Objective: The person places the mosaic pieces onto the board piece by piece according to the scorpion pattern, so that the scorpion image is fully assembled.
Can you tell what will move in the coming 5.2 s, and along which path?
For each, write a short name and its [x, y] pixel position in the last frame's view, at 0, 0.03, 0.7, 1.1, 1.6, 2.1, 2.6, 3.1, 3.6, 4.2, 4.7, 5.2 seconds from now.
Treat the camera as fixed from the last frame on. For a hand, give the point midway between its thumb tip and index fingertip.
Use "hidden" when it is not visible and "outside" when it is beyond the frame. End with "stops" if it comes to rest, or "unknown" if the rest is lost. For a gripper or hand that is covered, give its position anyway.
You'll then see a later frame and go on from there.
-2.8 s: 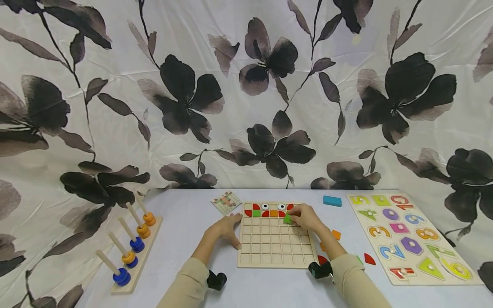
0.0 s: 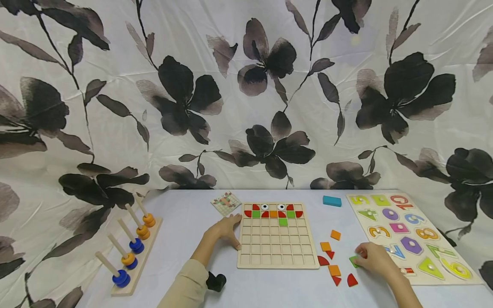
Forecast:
green square tile: [355, 261] [355, 261] [345, 254] [316, 232] [278, 217] [261, 216] [262, 214] [265, 217] [265, 222] stops
right hand: [345, 256] [344, 256] [337, 253] [308, 230] [270, 213] [255, 212] [254, 209] [258, 213] [257, 220] [276, 223] [318, 237] [332, 244]

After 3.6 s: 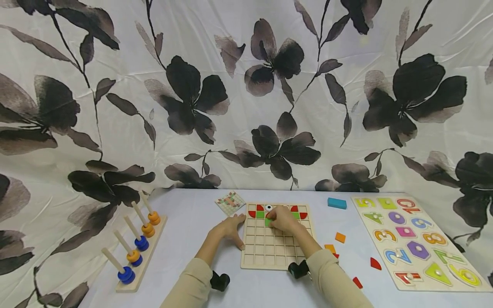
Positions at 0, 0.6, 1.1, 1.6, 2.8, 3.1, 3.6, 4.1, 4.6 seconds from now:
orange square tile: [340, 238] [340, 238] [340, 238] [340, 238] [328, 225] [298, 217] [278, 218] [277, 222] [278, 223]
right hand: [261, 221] [280, 223] [323, 238] [337, 246] [319, 224] [291, 214] [271, 215] [271, 225] [307, 237]

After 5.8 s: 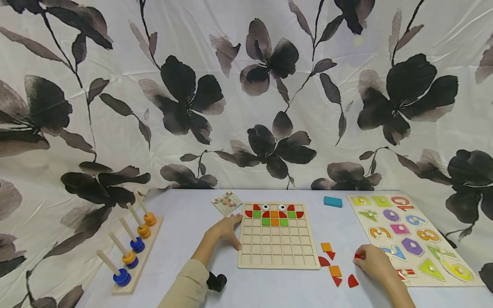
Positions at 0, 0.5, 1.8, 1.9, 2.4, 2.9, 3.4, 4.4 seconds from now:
red quarter-circle tile: [358, 256] [343, 245] [290, 217] [288, 217] [284, 223] [284, 225] [283, 229] [283, 231]
right hand: [346, 257] [331, 245] [281, 215] [279, 215] [277, 220] [276, 222] [275, 226] [276, 230]

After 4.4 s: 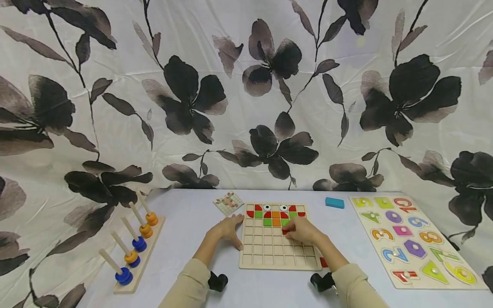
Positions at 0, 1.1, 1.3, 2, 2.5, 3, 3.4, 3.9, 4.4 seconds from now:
red quarter-circle tile: [324, 263] [324, 263] [324, 263] [324, 261] [325, 261] [327, 260] [320, 239] [296, 218] [276, 214]
right hand: [277, 231] [324, 255] [317, 258] [314, 264] [314, 262] [313, 263] [307, 240] [283, 219] [268, 214]

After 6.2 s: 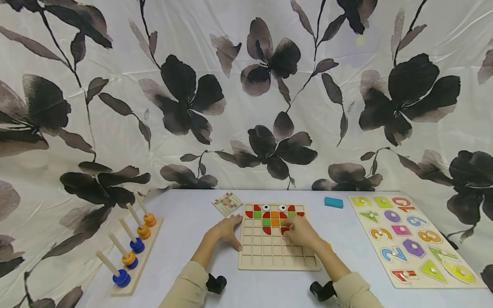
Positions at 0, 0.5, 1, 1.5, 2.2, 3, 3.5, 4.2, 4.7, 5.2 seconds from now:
orange square tile: [329, 246] [329, 246] [326, 248] [326, 244] [301, 223] [275, 230] stops
right hand: [276, 227] [316, 237] [316, 247] [317, 244] [294, 220] [268, 226] [270, 234] [313, 243] [327, 256] [327, 257]

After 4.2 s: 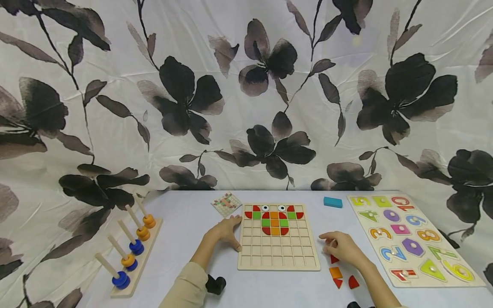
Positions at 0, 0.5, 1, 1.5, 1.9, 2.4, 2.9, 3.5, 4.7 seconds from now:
orange square tile: [336, 273] [336, 273] [336, 273] [334, 271] [332, 271] [328, 269] [304, 234] [278, 233] [276, 241]
right hand: [312, 243] [326, 256] [325, 257] [323, 269] [322, 272] [322, 267] [297, 232] [271, 230] [269, 240]

